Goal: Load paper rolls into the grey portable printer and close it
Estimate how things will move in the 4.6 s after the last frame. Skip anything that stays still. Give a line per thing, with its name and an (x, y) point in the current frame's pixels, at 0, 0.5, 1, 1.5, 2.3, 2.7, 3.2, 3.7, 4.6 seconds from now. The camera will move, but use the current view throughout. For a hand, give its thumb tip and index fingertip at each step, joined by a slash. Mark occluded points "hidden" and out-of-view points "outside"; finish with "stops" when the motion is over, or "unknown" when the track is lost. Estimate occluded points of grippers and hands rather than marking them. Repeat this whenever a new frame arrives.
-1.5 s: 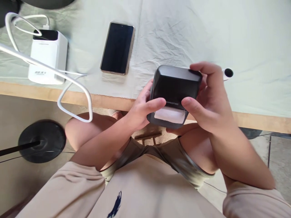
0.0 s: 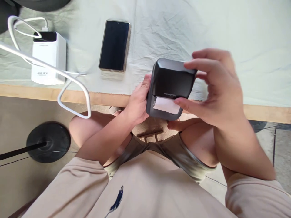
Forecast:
grey portable printer: (170, 90) (172, 92) (172, 95) (168, 87) (169, 89) (168, 88) (169, 91) (164, 88) (170, 89)
white paper roll with narrow core: hidden (178, 83) (177, 90) (208, 71) (199, 75) stops
white paper roll with wide black core: hidden hidden hidden hidden (220, 68) (237, 57) (183, 77) (168, 87) hidden
left hand: (153, 72)/(166, 77) (161, 73)/(169, 80) (173, 80)/(174, 77) (158, 68)/(166, 76) (152, 67)/(166, 75) (154, 70)/(164, 75) (167, 72)/(168, 75) (165, 78)/(163, 76) (166, 102)/(161, 77)
right hand: (172, 103)/(178, 71) (194, 77)/(198, 84) (181, 96)/(177, 86) (190, 81)/(196, 68) (208, 66)/(217, 54) (221, 63)/(235, 39) (186, 91)/(178, 74) (167, 98)/(167, 101) (176, 91)/(178, 62)

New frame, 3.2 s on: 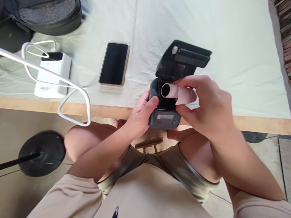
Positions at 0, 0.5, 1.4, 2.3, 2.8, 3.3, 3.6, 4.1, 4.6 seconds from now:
white paper roll with narrow core: (193, 91) (193, 91) (193, 91) (193, 91) (193, 91) (193, 91) (193, 91) (188, 88) (219, 79)
white paper roll with wide black core: (177, 93) (160, 104) hidden hidden (163, 107) (256, 79) (224, 76) (212, 83) (212, 83)
left hand: (161, 90)/(164, 90) (160, 95)/(159, 91) (162, 117)/(158, 91) (151, 81)/(162, 90) (157, 88)/(166, 90) (161, 90)/(164, 93) (159, 86)/(163, 93) (153, 84)/(164, 91) (150, 85)/(160, 92)
right hand: (182, 106)/(172, 91) (163, 113)/(162, 116) (171, 106)/(172, 80) (169, 110)/(179, 84) (178, 99)/(172, 93) (193, 107)/(196, 81) (206, 85)/(211, 75) (176, 95)/(182, 79) (200, 88)/(219, 75)

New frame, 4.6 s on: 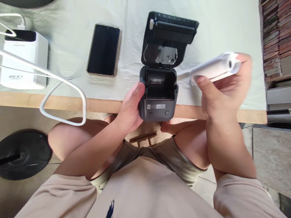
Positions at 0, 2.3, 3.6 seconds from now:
white paper roll with narrow core: (217, 68) hidden (228, 76)
left hand: (146, 76)/(156, 85) (142, 78)/(156, 84) (157, 82)/(158, 83)
right hand: (196, 81)/(213, 67) (179, 90)/(172, 64) (223, 85)/(210, 60)

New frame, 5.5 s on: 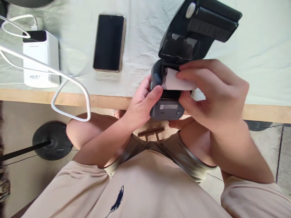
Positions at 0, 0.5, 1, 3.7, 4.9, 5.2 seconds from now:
white paper roll with narrow core: (205, 78) (205, 78) (205, 78) (205, 78) (208, 69) (176, 85)
white paper roll with wide black core: (178, 80) (173, 96) hidden (227, 65) stops
left hand: (161, 81)/(166, 75) (170, 104)/(164, 81) (162, 95)/(163, 77) (147, 72)/(159, 77) (172, 102)/(162, 77) (174, 104)/(166, 76)
right hand: (188, 87)/(172, 81) (208, 87)/(203, 56) unknown

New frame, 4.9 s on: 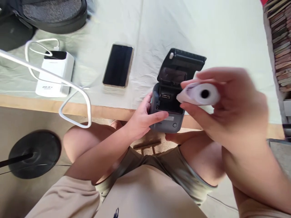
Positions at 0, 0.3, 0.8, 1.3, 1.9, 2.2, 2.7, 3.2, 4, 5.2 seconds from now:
white paper roll with narrow core: (200, 94) (176, 102) (169, 103) hidden hidden hidden (171, 105) (220, 92) (193, 96) (193, 96)
white paper roll with wide black core: (214, 90) (214, 90) (214, 90) (214, 90) (214, 90) (214, 90) (214, 90) (214, 90) (214, 90) (168, 105)
left hand: (173, 116)/(163, 95) (175, 118)/(166, 94) (169, 103)/(163, 95) (170, 122)/(159, 87) (166, 98)/(168, 93) (161, 90)/(165, 95) (164, 94)/(170, 94) (167, 97)/(168, 95) (156, 90)/(164, 94) (169, 103)/(162, 94)
right hand: (182, 104)/(184, 79) (176, 100)/(172, 96) (173, 117)/(167, 125) unknown

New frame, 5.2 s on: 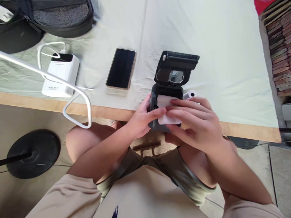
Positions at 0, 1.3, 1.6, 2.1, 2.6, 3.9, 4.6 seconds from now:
grey portable printer: (165, 107) (166, 110) (168, 110) (170, 113) (167, 108) (167, 110) (169, 110)
white paper roll with narrow core: (191, 95) (191, 95) (191, 95) (191, 95) (191, 95) (176, 107) (171, 110)
white paper roll with wide black core: (168, 107) hidden hidden (173, 112) (232, 84) (212, 91) hidden
left hand: (169, 106)/(163, 97) (155, 90)/(165, 94) (155, 90)/(164, 94) (169, 103)/(170, 94) (161, 92)/(165, 97) (167, 98)/(167, 93) (172, 120)/(164, 95)
right hand: (173, 118)/(170, 120) (175, 114)/(174, 96) (176, 112)/(179, 99) (179, 110)/(170, 98) (222, 86)/(226, 79) (181, 109)/(168, 103) (188, 107)/(193, 97)

